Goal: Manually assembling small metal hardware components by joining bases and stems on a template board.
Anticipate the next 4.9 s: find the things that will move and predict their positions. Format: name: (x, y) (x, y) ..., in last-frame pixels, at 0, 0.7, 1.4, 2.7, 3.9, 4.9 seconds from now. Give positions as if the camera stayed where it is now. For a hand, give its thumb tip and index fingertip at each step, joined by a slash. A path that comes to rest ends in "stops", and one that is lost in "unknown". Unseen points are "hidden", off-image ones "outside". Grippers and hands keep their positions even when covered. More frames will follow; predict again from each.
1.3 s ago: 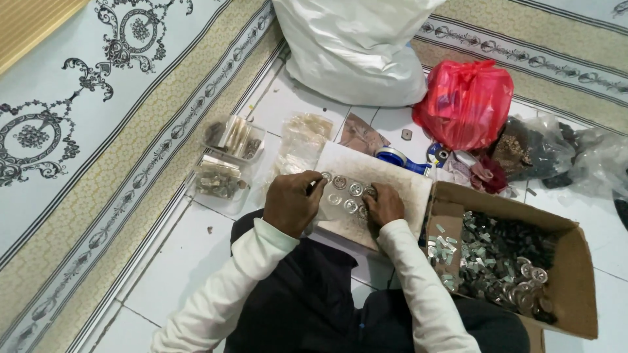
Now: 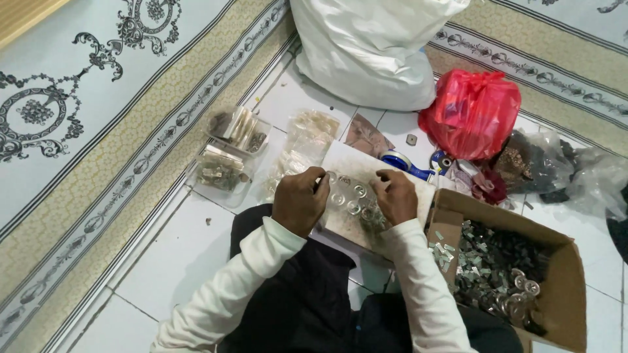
small clear plastic bag: (320, 218) (315, 210) (318, 209) (331, 212) (333, 209) (326, 214)
stack of silver metal discs: (378, 183) (349, 183) (358, 174) (401, 226) hidden hidden
left hand: (326, 177)/(326, 179) (310, 174)/(311, 177) (315, 178)/(316, 179) (327, 177)/(328, 179) stops
right hand: (373, 184)/(378, 174) (344, 186)/(350, 177) (350, 173)/(362, 168) (393, 231)/(406, 225) (363, 218)/(369, 204) (378, 175)/(382, 170)

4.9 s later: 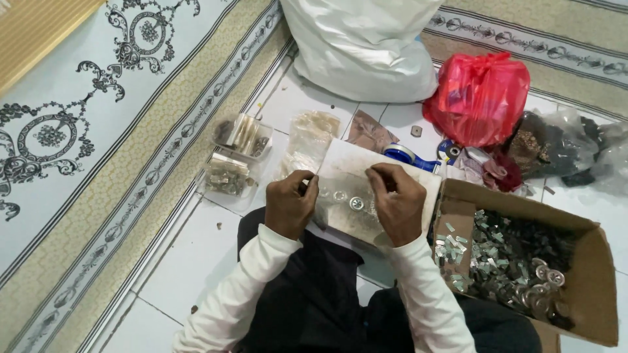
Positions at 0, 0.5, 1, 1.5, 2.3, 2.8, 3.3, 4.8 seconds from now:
small clear plastic bag: (319, 214) (311, 212) (307, 213) (301, 214) (299, 213) (314, 218) (327, 218) (392, 256)
left hand: (315, 178)/(316, 180) (302, 177)/(303, 179) (295, 178)/(297, 180) (292, 179)/(293, 180) (292, 179)/(293, 180) (313, 177)/(313, 180) (322, 184)/(322, 185) (385, 238)/(388, 215)
right hand: (368, 172)/(372, 167) (346, 216)/(352, 206) (343, 190)/(342, 183) (338, 205)/(344, 191) (327, 204)/(337, 195) (320, 192)/(330, 181) (346, 211)/(360, 210) (406, 262)/(414, 256)

